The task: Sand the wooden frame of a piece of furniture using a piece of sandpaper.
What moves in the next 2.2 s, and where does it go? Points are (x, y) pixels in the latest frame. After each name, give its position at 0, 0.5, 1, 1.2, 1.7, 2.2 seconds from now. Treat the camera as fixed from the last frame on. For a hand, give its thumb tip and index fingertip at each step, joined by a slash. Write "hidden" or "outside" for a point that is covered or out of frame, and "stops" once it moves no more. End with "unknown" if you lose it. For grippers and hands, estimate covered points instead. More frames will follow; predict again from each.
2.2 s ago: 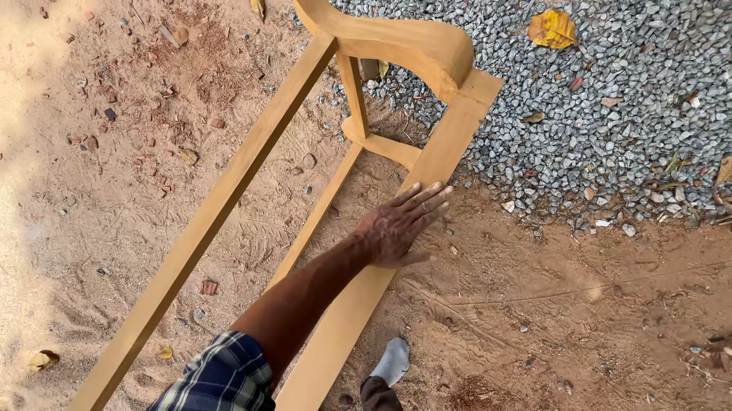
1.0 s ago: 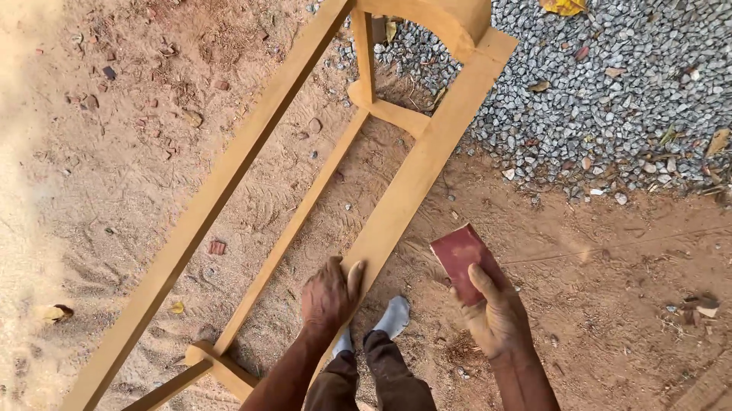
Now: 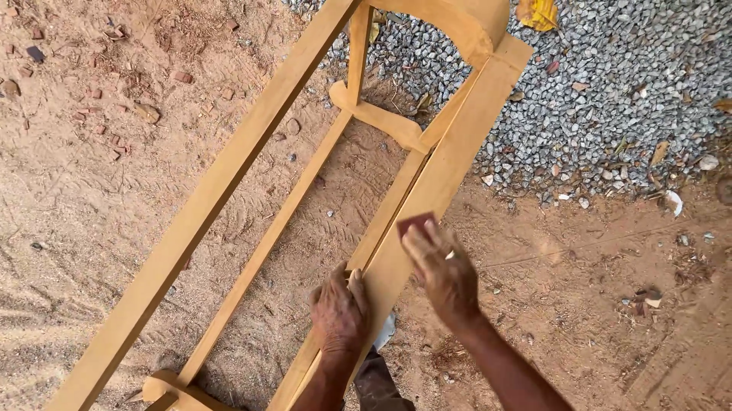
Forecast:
dark red sandpaper: (420, 233) (447, 195) (462, 163) (428, 220) (417, 247) (401, 255)
right hand: (420, 243)/(416, 223) (441, 213)/(436, 196) (454, 181)/(449, 165) (419, 246)/(418, 219) (410, 276)/(404, 249) (402, 276)/(394, 256)

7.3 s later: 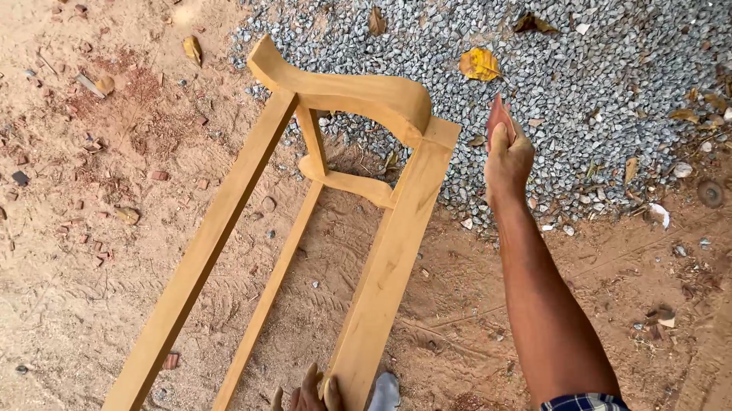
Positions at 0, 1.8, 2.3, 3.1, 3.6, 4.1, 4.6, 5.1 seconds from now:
dark red sandpaper: (499, 122) (446, 156) (447, 155) (433, 192) (447, 163) (447, 163) (441, 162) (436, 157)
left hand: (328, 380)/(310, 368) (355, 378)/(335, 362) unknown
right hand: (501, 124)/(498, 110) (442, 185)/(438, 158) (446, 175)/(441, 152) (436, 209)/(434, 182) (445, 187)/(444, 163) (440, 186)/(443, 166) (436, 183)/(436, 160) (427, 179)/(425, 159)

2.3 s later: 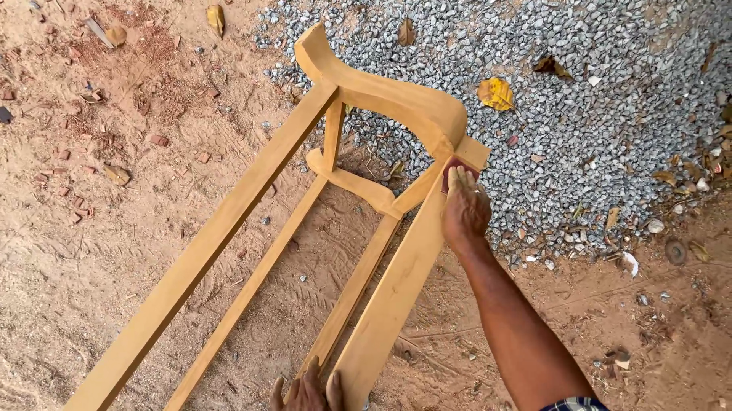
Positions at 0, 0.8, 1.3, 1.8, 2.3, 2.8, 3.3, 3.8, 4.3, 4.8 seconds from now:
dark red sandpaper: (460, 175) (441, 209) (458, 182) (459, 182) (453, 180) (450, 175) (456, 170) (456, 166) (451, 175) (469, 182)
right hand: (455, 194)/(454, 170) (440, 225)/(443, 199) (452, 205)/(455, 181) (448, 204)/(454, 185) (444, 200)/(448, 177) (438, 195)/(439, 175) (450, 192)/(446, 167) (447, 193)/(447, 169) (434, 202)/(440, 177) (462, 204)/(464, 179)

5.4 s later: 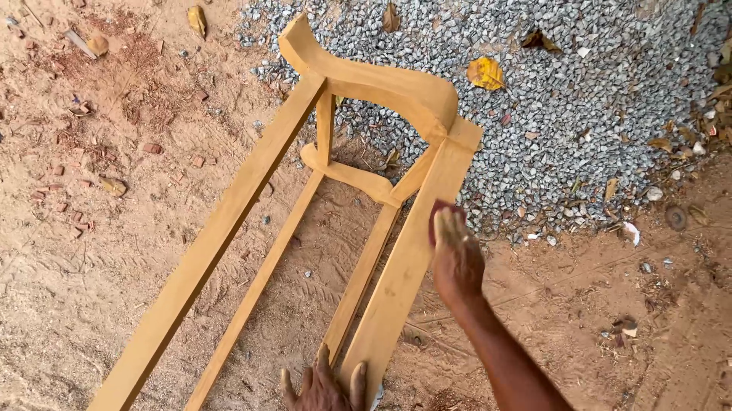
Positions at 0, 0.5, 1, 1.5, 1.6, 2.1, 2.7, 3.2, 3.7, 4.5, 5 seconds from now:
dark red sandpaper: (446, 220) (441, 230) (419, 265) (399, 276) (381, 336) (377, 331) (402, 269) (405, 257) (414, 257) (376, 354) (375, 366)
left hand: (357, 366)/(319, 341) (357, 359)/(318, 337) (354, 354)/(315, 336) (347, 351)/(317, 334) (346, 351)/(318, 335) (346, 352)/(323, 333) (343, 348)/(320, 328) (338, 349)/(314, 328) (329, 340)/(312, 319) stops
right hand: (443, 245)/(444, 214) (440, 250)/(439, 218) (418, 285)/(418, 252) (402, 295)/(397, 265) (388, 341)/(379, 310) (384, 336)/(373, 311) (405, 279)/(396, 255) (411, 272)/(394, 251) (427, 275)/(405, 257) (383, 352)/(373, 323) (384, 368)/(371, 342)

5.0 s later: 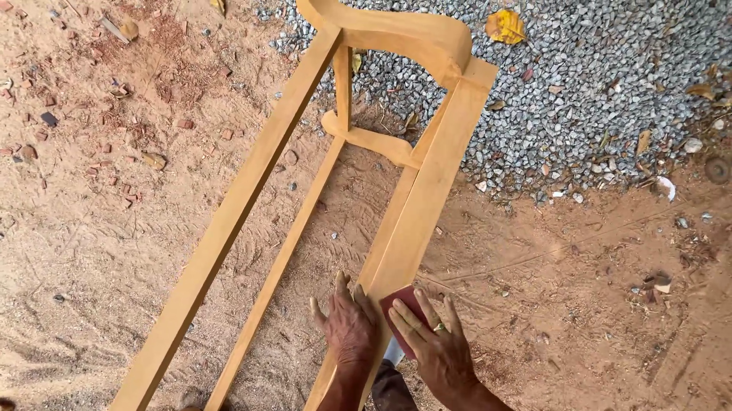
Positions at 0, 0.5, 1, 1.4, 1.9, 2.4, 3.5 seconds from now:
dark red sandpaper: (406, 317) (402, 326) (404, 310) (424, 249) (408, 272) (411, 256) (404, 313)
right hand: (415, 320)/(401, 294) (410, 326)/(394, 303) (416, 315)/(400, 290) (425, 269)/(418, 237) (417, 279)/(402, 254) (422, 248)/(406, 226) (402, 322)/(391, 292)

